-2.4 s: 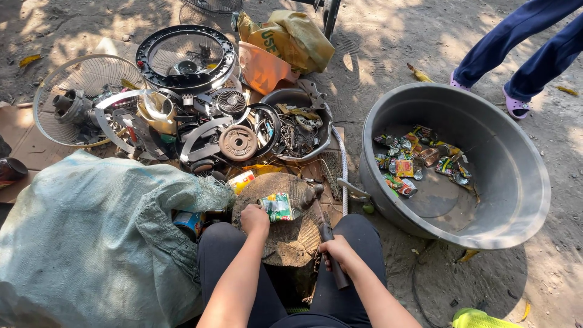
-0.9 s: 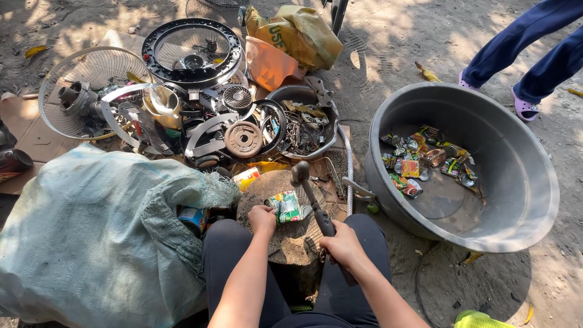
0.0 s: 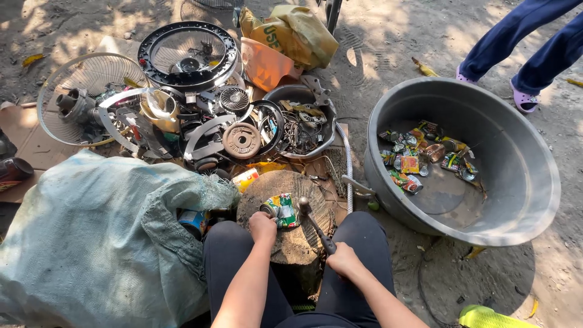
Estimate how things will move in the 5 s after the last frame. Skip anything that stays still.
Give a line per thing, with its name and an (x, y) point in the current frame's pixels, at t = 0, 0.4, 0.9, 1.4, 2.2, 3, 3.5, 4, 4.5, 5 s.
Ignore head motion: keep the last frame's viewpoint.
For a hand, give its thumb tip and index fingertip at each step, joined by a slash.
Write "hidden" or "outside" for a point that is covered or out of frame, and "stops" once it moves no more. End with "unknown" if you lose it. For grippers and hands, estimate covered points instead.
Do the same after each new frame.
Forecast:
ball-peen hammer with dark handle: (324, 240) (325, 244) (325, 242) (324, 235) (311, 235) (302, 228) (324, 238) (332, 236) stops
green labelled tin can: (281, 211) (282, 213) (283, 206) (283, 205) (282, 205) (281, 209) (282, 206) (285, 206) (273, 201) (286, 211)
left hand: (273, 220)/(271, 220) (273, 224)/(265, 203) (279, 220)/(263, 199) (275, 212)/(273, 213) (275, 212)/(273, 213) (276, 215)/(272, 212) (275, 214)/(273, 213) (277, 215)/(276, 201) (266, 216)/(257, 193) (268, 201)/(274, 213)
right hand: (333, 262)/(330, 258) (334, 265)/(331, 263) (327, 266)/(328, 261) (326, 259)/(327, 253) (312, 256)/(314, 252) (303, 248)/(304, 239) (328, 259)/(325, 255) (334, 257)/(335, 252) stops

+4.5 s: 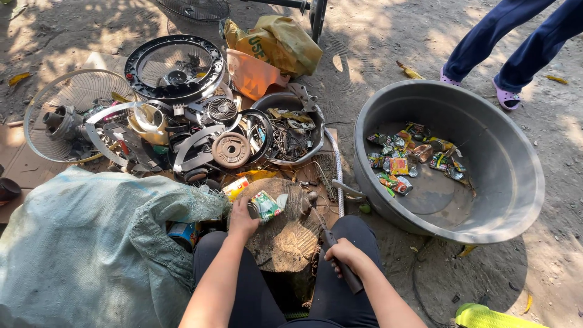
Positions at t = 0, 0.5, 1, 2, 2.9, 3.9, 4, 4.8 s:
ball-peen hammer with dark handle: (330, 240) (329, 240) (327, 241) (322, 223) (308, 232) (311, 246) (313, 243) (303, 237)
green labelled tin can: (265, 206) (279, 215) stops
left hand: (258, 222)/(249, 199) (260, 207)/(267, 218) (262, 213)/(261, 217) (258, 213)/(256, 216) (271, 217)/(267, 216) (271, 216)/(268, 221) stops
right hand: (329, 257)/(332, 255) (327, 259)/(330, 257) (324, 260)/(326, 259) (322, 248)/(324, 244) (308, 253)/(309, 249) (312, 266)/(315, 264) (313, 264)/(313, 260) (307, 256)/(308, 254)

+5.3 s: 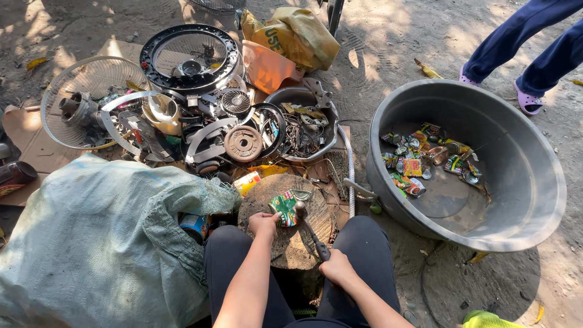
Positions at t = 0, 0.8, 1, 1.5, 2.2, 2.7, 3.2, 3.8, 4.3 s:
ball-peen hammer with dark handle: (320, 247) (313, 232) (321, 233) (327, 237) (329, 237) (329, 239) (329, 237) (319, 235) (325, 221)
green labelled tin can: (285, 210) (287, 211) (287, 210) (287, 210) (275, 200) (281, 207) (282, 207) (277, 206) (277, 206)
left hand: (278, 215)/(273, 219) (278, 217)/(272, 218) (278, 215)/(274, 222) (282, 222)/(281, 197) (284, 204)/(276, 213) (268, 234)/(273, 217) (272, 237)/(276, 218) stops
right hand: (325, 270)/(325, 266) (316, 249)/(317, 244) (321, 256)/(322, 253) (329, 256)/(330, 255) (329, 256)/(330, 256) (329, 259)/(330, 258) (329, 257)/(330, 254) (319, 258)/(321, 254) (324, 246)/(324, 242)

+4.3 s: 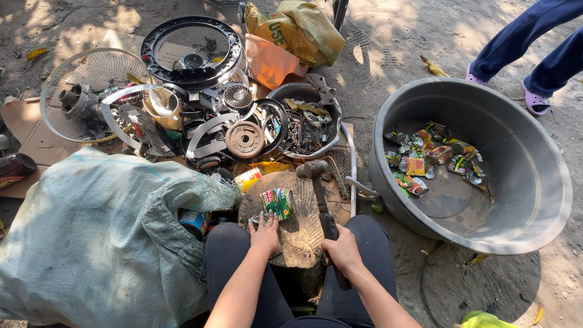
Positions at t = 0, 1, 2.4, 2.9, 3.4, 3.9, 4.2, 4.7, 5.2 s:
ball-peen hammer with dark handle: (327, 221) (321, 230) (308, 221) (336, 237) (337, 237) (337, 239) (338, 238) (334, 235) (310, 234)
green labelled tin can: (278, 204) (278, 202) (277, 202) (283, 201) (279, 194) (288, 184) (286, 194) (286, 199) (285, 204)
left hand: (271, 239)/(274, 216) (278, 239)/(278, 217) (278, 244)/(278, 215) (284, 228)/(280, 217) (282, 217)/(275, 189) (289, 201)/(290, 183) (280, 213)/(274, 207) (273, 205)/(270, 206) (277, 209)/(275, 213)
right hand: (325, 247)/(325, 243) (322, 255)/(324, 250) (310, 244)/(311, 239) (335, 258)/(337, 255) (334, 258)/(335, 256) (335, 261)/(336, 260) (337, 258)/(337, 256) (335, 260)/(334, 256) (311, 253)/(312, 252)

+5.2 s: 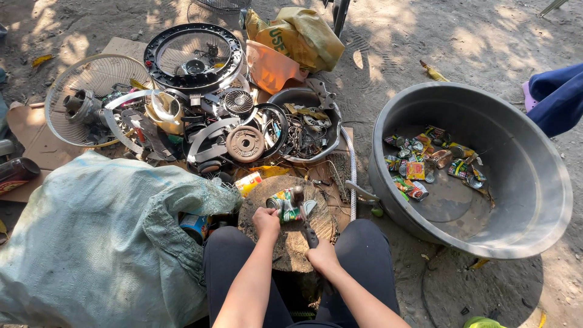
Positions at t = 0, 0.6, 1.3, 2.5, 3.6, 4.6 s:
ball-peen hammer with dark handle: (311, 236) (330, 196) (313, 235) (324, 242) (333, 235) (330, 201)
green labelled tin can: (285, 206) (287, 204) (284, 209) (285, 205) (276, 213) (289, 212)
left hand: (277, 212)/(276, 215) (282, 218)/(278, 218) (276, 218)/(276, 218) (286, 211)/(269, 207) (287, 240)/(270, 223) (281, 251)/(280, 224)
right hand: (311, 255)/(313, 254) (326, 224)/(325, 220) (315, 258)/(316, 253) (324, 263)/(324, 260) (332, 258)/(334, 252) (325, 228)/(328, 225)

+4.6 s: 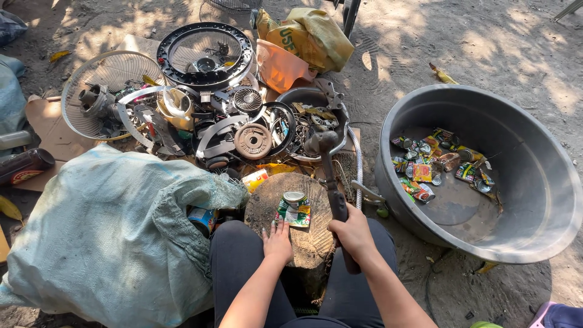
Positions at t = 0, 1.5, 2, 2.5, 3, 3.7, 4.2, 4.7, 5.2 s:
ball-peen hammer with dark handle: (336, 199) (338, 207) (326, 234) (325, 227) (354, 187) (331, 215) (336, 223) stops
right hand: (331, 226)/(333, 223) (335, 232)/(335, 227) (327, 257)/(326, 254) (322, 247)/(324, 244) (342, 217)/(344, 214) (332, 238)/(333, 236) (335, 244)/(336, 242) (321, 245)/(321, 241) (329, 246)/(330, 243)

